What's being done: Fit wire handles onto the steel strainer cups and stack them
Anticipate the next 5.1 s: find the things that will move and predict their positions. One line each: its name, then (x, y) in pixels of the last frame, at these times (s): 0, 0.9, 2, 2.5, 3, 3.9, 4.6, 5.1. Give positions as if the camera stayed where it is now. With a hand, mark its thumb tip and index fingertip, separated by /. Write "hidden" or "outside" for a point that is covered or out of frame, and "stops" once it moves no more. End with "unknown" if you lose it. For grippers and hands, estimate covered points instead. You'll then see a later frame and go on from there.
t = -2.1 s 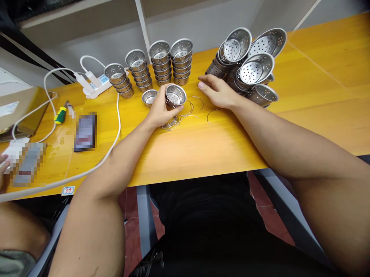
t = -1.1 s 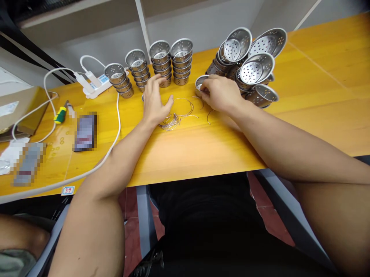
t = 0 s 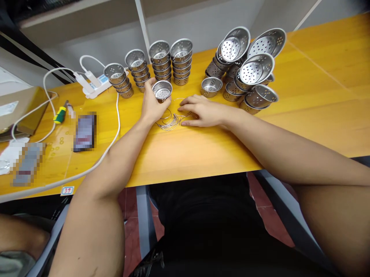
perforated steel strainer cup: (162, 91) (163, 90) (163, 87) (167, 93) (173, 92) (176, 97) (177, 99) (179, 101)
thin curved wire handle: hidden (176, 116) (181, 96) (185, 88) (186, 87) (184, 90) (184, 89) (182, 93)
left hand: (171, 98)/(156, 80) (171, 98)/(155, 77) (173, 98)/(158, 76) (178, 104)/(165, 83) (179, 104)/(168, 80) (185, 110)/(174, 86) (185, 112)/(176, 88) (187, 114)/(179, 93)
right hand: (182, 126)/(176, 113) (178, 118)/(176, 121) (182, 101)/(181, 98) (185, 94)/(185, 90) (183, 91)/(184, 88) (179, 95)/(181, 93) stops

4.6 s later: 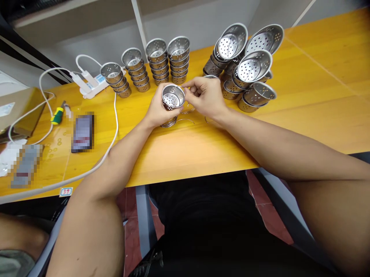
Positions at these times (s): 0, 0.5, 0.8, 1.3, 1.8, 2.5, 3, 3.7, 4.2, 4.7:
perforated steel strainer cup: (173, 98) (174, 100) (172, 101) (174, 102) (171, 98) (171, 96) (172, 96) (205, 75) (205, 81) (203, 81)
thin curved wire handle: (181, 88) (179, 92) (178, 100) (176, 101) (179, 94) (173, 98) (174, 102) hidden hidden hidden
left hand: (183, 111)/(173, 87) (184, 114)/(176, 92) (181, 113)/(178, 96) (186, 114)/(179, 97) (182, 109)/(174, 87) (181, 110)/(173, 85) (181, 112)/(172, 82) (181, 111)/(177, 89) (180, 112)/(178, 91) (179, 110)/(175, 89)
right hand: (177, 93)/(179, 91) (175, 91)/(178, 91) (182, 105)/(181, 99) (178, 105)/(184, 99) (179, 101)/(179, 95) (176, 114)/(171, 101) (178, 112)/(173, 107) (194, 86)/(205, 88) (194, 84)/(199, 77) (178, 77)/(186, 33)

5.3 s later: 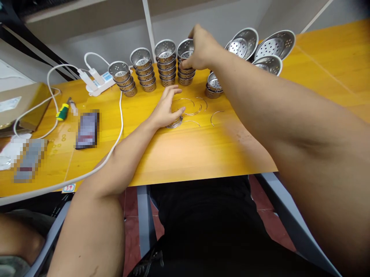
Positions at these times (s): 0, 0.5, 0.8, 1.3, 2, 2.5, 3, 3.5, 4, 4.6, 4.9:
stack of steel strainer cups: (186, 72) (186, 72) (185, 78) (166, 85) (164, 84) (152, 82) stops
perforated steel strainer cup: hidden hidden hidden hidden (184, 81) (182, 97) (174, 96) (171, 90) (167, 82) stops
perforated steel strainer cup: (186, 50) (188, 50) (188, 58) (170, 73) (196, 75) (192, 90) (190, 81) (188, 85) stops
left hand: (183, 111)/(182, 92) (183, 111)/(181, 91) (181, 105)/(170, 80) (173, 98)/(163, 78) (182, 96)/(162, 63) (192, 109)/(183, 87) (186, 104)/(173, 89) (182, 93)/(171, 87) (173, 92)/(168, 82) (182, 95)/(168, 78) (180, 97)/(163, 74)
right hand: (184, 70)/(190, 39) (185, 70)/(191, 40) (184, 80)/(187, 48) (164, 96)/(157, 69) (176, 92)/(184, 62) (177, 102)/(180, 83) (183, 94)/(186, 67) (181, 96)/(183, 76) (180, 124)/(174, 117) (178, 123)/(178, 124) (181, 120)/(180, 121)

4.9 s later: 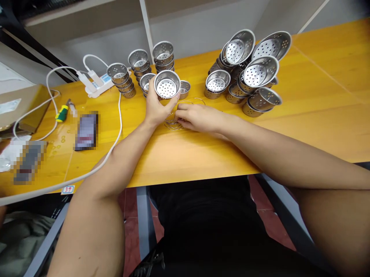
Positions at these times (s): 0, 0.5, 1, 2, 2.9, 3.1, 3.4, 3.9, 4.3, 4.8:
perforated steel strainer cup: (166, 85) (167, 88) (167, 91) (177, 97) (177, 100) (177, 99) (177, 99) (177, 98) (175, 97) (174, 96)
thin curved wire handle: (175, 118) (176, 112) (181, 97) (185, 87) (182, 98) (181, 99) (180, 99) (183, 94) stops
left hand: (177, 98)/(161, 76) (176, 99)/(160, 75) (180, 101)/(165, 80) (188, 116)/(176, 85) (187, 116)/(181, 91) (187, 114)/(181, 90) (187, 114)/(182, 91) (186, 110)/(178, 85) (184, 109)/(175, 83) (185, 108)/(175, 83)
right hand: (179, 121)/(178, 122) (180, 115)/(179, 117) (181, 102)/(179, 100) (180, 92)/(181, 90) (182, 100)/(188, 97) (181, 104)/(188, 97) (180, 105)/(188, 99) (182, 96)/(181, 89) (182, 101)/(176, 89) (181, 99)/(175, 93)

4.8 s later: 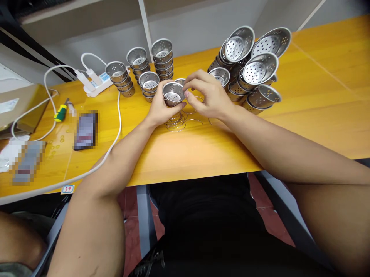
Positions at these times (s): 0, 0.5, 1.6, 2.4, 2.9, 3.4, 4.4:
perforated steel strainer cup: (173, 94) (176, 94) (208, 98) (215, 100) (212, 97) (225, 94) (225, 94)
perforated steel strainer cup: (180, 82) (180, 82) (180, 82) (172, 90) (174, 86) (174, 85) (177, 89)
thin curved wire handle: (182, 92) (175, 99) hidden hidden hidden hidden hidden
left hand: (184, 105)/(174, 80) (185, 107)/(175, 80) (188, 115)/(184, 87) (180, 112)/(181, 97) (178, 99)/(174, 86) (177, 97)/(175, 90) (179, 101)/(174, 81)
right hand: (180, 96)/(174, 90) (176, 113)/(168, 101) (207, 109)/(201, 93) (211, 102)/(203, 95) (202, 102)/(197, 99) (190, 114)/(187, 115) (196, 118)/(187, 118)

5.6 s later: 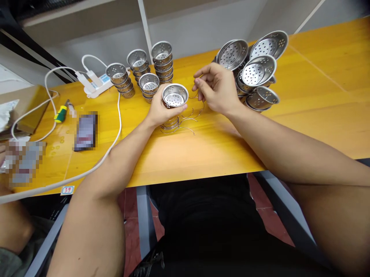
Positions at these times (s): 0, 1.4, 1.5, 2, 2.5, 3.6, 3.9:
thin curved wire handle: (194, 86) (191, 80) (187, 85) (188, 88) (188, 92) (184, 94) (182, 97)
left hand: (186, 107)/(178, 84) (187, 116)/(179, 89) (186, 114)/(177, 88) (185, 112)/(179, 86) (187, 111)/(176, 84) (187, 113)/(183, 92) (187, 113)/(183, 91)
right hand: (191, 75)/(187, 77) (191, 80)/(193, 82) (187, 87)/(189, 86) (182, 92)/(188, 89) (179, 95)/(189, 94) (180, 94)/(184, 94) (180, 102)/(190, 95)

